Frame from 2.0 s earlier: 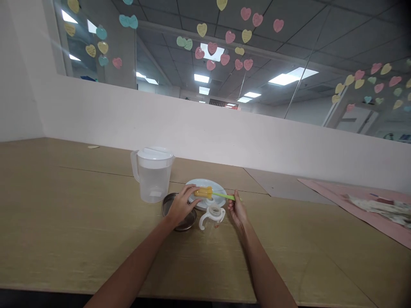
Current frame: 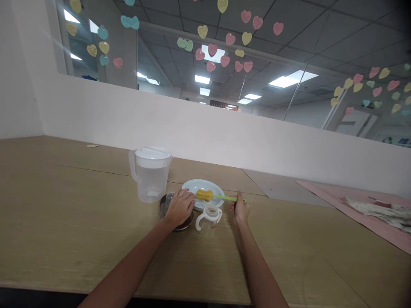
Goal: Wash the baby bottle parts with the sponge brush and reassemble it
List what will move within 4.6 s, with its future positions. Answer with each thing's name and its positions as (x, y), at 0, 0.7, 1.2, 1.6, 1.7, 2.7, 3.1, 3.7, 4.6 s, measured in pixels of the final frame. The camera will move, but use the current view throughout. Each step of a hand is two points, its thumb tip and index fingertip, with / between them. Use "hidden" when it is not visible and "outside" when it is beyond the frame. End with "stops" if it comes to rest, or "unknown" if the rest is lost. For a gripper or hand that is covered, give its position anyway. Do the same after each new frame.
yellow sponge brush with green handle: (217, 197) (217, 198) (218, 198) (218, 199) (218, 198) (222, 196) (219, 193) (221, 195) (226, 198)
left hand: (193, 200)/(196, 198) (198, 204)/(199, 204) (197, 202)/(199, 206) (198, 203)/(199, 206) (198, 203)/(200, 206) (198, 202)/(201, 193) (198, 201)/(200, 192) (193, 194)/(195, 191) (180, 199)/(184, 206)

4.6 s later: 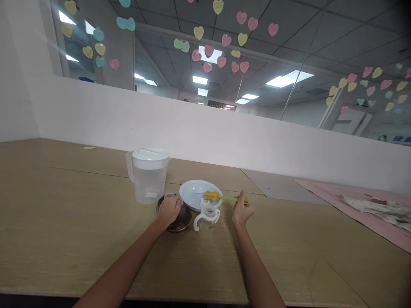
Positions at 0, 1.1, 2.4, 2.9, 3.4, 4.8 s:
white screw collar ring: (205, 202) (190, 198) (188, 199) (187, 197) (179, 199) (177, 213)
left hand: (178, 201)/(182, 207) (187, 200)/(189, 196) (188, 202)/(188, 192) (188, 203)/(188, 193) (177, 202)/(181, 197) (215, 225)/(208, 202)

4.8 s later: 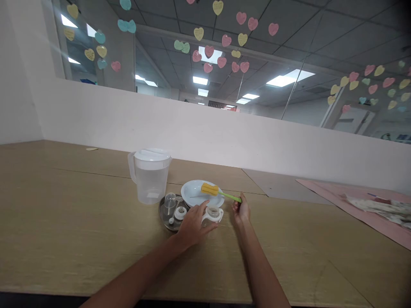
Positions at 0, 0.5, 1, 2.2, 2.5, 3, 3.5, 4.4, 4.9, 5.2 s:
yellow sponge brush with green handle: (222, 193) (229, 187) (214, 196) hidden hidden hidden hidden hidden (222, 213) (222, 213)
clear baby bottle with white handles: (211, 219) (187, 192) (186, 196) (205, 211) (208, 219) stops
bottle straw with disc and weighted ball: (172, 219) (172, 219) (172, 219) (172, 219) (172, 219) hidden hidden (179, 182) (186, 177) (189, 188)
thin wire straw brush: hidden (204, 196) (204, 196) (204, 196) (204, 196) (204, 196) (204, 196) (204, 196) (205, 191) (203, 184)
left hand: (217, 225)/(209, 202) (194, 196)/(185, 184) (190, 201)/(198, 195) (211, 221)/(205, 199) (214, 227)/(207, 202) (180, 194)/(180, 201) (186, 199)/(180, 208) (179, 189)/(177, 193) (188, 183)/(184, 179) (189, 189)/(191, 189)
right hand: (241, 192)/(239, 200) (243, 190)/(240, 200) (228, 190)/(223, 196) (225, 205)/(224, 207) (222, 210)/(222, 212) (227, 202)/(224, 205) (228, 200)/(224, 201) (228, 196)/(224, 198) (220, 189)/(222, 189) (205, 176)/(205, 175)

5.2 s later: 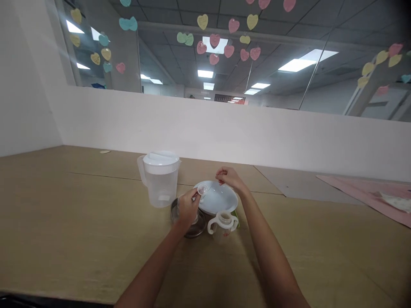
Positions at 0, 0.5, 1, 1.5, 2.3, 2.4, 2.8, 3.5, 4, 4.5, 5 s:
bottle straw with disc and weighted ball: (200, 193) (200, 200) (203, 202) (205, 200) (203, 196) (204, 196) (206, 198) (200, 200) (200, 199) (204, 197) (204, 199)
thin wire straw brush: (215, 187) (217, 185) (226, 169) (212, 178) (209, 186) (209, 186) hidden hidden hidden hidden hidden
left hand: (200, 193)/(202, 193) (202, 200)/(203, 201) (203, 203)/(206, 202) (205, 200)/(207, 201) (205, 197)/(208, 199) (205, 196)/(207, 199) (208, 199)/(212, 201) (205, 199)/(209, 199) (203, 199)/(206, 202) (205, 198)/(208, 202) (207, 199)/(210, 203)
right hand: (217, 178)/(216, 177) (217, 180)/(215, 182) (222, 172)/(222, 177) (212, 179)/(212, 186) (208, 191)/(210, 198) (206, 192)/(208, 198) (202, 181)/(204, 196) (197, 194)/(192, 198) (196, 194)/(191, 199) (204, 192)/(194, 191) (205, 196)/(206, 197)

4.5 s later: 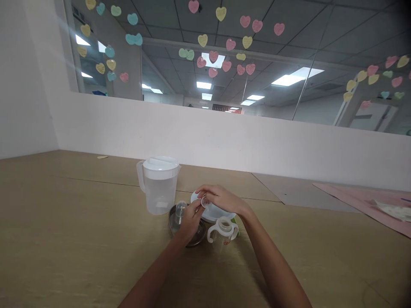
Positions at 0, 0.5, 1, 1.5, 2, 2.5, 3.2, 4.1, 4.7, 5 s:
bottle straw with disc and weighted ball: (204, 203) (204, 205) (204, 201) (205, 201) (207, 200) (207, 200) (207, 202) (204, 202) (212, 201) (222, 204)
thin wire straw brush: hidden hidden hidden (207, 191) (208, 190) (208, 188) (227, 178) hidden hidden hidden
left hand: (206, 204)/(209, 208) (207, 205)/(210, 208) (207, 203)/(207, 209) (207, 203)/(210, 207) (208, 204)/(212, 206) (208, 204)/(211, 207) (207, 206)/(209, 204) (207, 205)/(207, 206) (204, 204)/(205, 207) (211, 215)/(214, 213)
right hand: (205, 196)/(194, 196) (206, 201)/(207, 202) (204, 193)/(204, 196) (204, 181)/(204, 186) (205, 178)/(203, 184) (208, 177)/(206, 181) (240, 163)/(238, 165) (208, 203)/(206, 202) (213, 207)/(212, 203) (224, 210)/(222, 207)

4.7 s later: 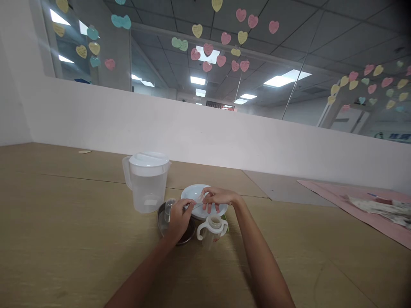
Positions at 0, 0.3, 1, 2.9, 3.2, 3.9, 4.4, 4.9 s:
white screw collar ring: hidden hidden (177, 223) (183, 198) (189, 199) (193, 197) stops
clear silicone nipple: hidden hidden hidden (176, 200) (180, 200) (190, 198) (197, 190) (196, 189)
bottle straw with disc and weighted ball: (203, 198) (212, 201) (214, 191) (206, 235) stops
left hand: (194, 202)/(196, 205) (201, 213)/(204, 211) (213, 230)/(213, 215) (178, 202)/(173, 195) (183, 196)/(185, 191) (193, 197)/(195, 198) (190, 197)/(195, 193) (192, 199)/(195, 187)
right hand: (203, 205)/(202, 201) (214, 207)/(213, 205) (210, 183)/(211, 182) (190, 199)/(186, 189) (188, 197)/(187, 191) (192, 187)/(197, 196) (193, 185)/(202, 195) (193, 179)/(199, 194)

